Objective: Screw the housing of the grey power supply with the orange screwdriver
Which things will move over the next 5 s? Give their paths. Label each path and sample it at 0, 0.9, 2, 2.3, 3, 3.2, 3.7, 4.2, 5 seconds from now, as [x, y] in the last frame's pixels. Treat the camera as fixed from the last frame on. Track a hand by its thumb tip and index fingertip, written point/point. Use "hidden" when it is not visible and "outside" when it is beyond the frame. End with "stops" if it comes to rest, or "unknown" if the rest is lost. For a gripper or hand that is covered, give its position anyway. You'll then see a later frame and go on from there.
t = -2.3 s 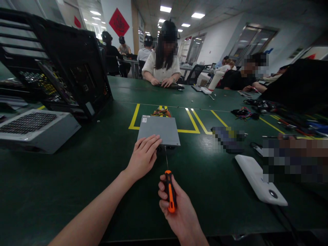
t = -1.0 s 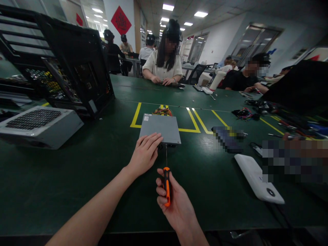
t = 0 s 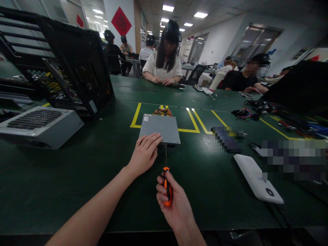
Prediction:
left hand: [156, 148]/[164, 139] [157, 148]/[164, 139] [161, 148]/[165, 140] [161, 148]/[165, 140] [161, 147]/[166, 140] [161, 147]/[165, 140] stops

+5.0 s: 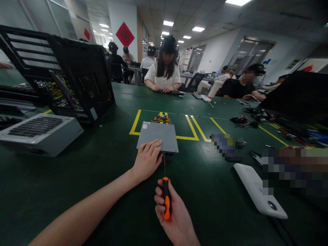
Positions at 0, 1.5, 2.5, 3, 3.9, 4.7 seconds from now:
orange and black screwdriver: [166, 193] [168, 194] [168, 194] [168, 194] [178, 206] [180, 209]
left hand: [161, 154]/[163, 150] [161, 154]/[163, 150] [161, 154]/[163, 149] [161, 154]/[164, 150] [158, 159]/[162, 154] [158, 170]/[157, 169]
right hand: [168, 180]/[160, 181] [169, 181]/[161, 181] [168, 181]/[163, 183] [168, 180]/[162, 182] [176, 190]/[170, 193] [178, 193]/[171, 197]

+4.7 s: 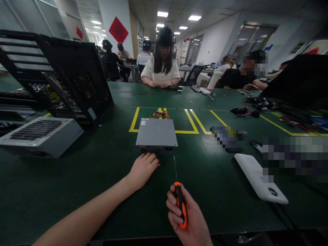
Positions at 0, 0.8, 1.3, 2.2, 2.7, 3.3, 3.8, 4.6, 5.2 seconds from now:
orange and black screwdriver: [180, 200] [181, 202] [180, 201] [167, 209] [166, 206] [166, 206] [166, 206] [169, 207] [182, 191]
left hand: [158, 164]/[157, 163] [160, 165]/[157, 166] [163, 165]/[158, 163] [157, 154]/[159, 155] [157, 155]/[159, 158] [157, 156]/[159, 157] [158, 158]/[160, 156] [160, 159]/[165, 155] [163, 163]/[166, 162]
right hand: [178, 185]/[172, 189] [178, 187]/[171, 190] [178, 186]/[171, 190] [167, 191]/[156, 200] [166, 189]/[156, 198] [167, 190]/[156, 198] [167, 191]/[158, 195] [168, 190]/[159, 195] [179, 178]/[174, 181]

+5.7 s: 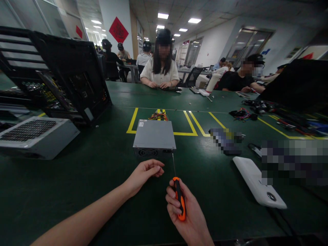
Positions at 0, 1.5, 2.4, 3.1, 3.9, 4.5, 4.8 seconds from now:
left hand: [161, 167]/[164, 166] [164, 173]/[168, 172] [159, 172]/[166, 166] [157, 167]/[163, 153] [156, 168]/[162, 160] stops

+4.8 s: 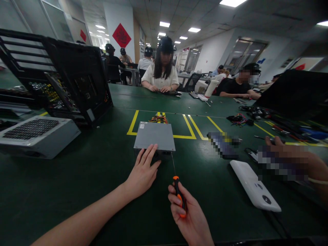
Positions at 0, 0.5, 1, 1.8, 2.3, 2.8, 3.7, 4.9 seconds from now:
left hand: [156, 169]/[162, 162] [156, 169]/[162, 162] [156, 169]/[162, 162] [156, 169]/[162, 162] [159, 168]/[170, 159] [159, 166]/[170, 156] stops

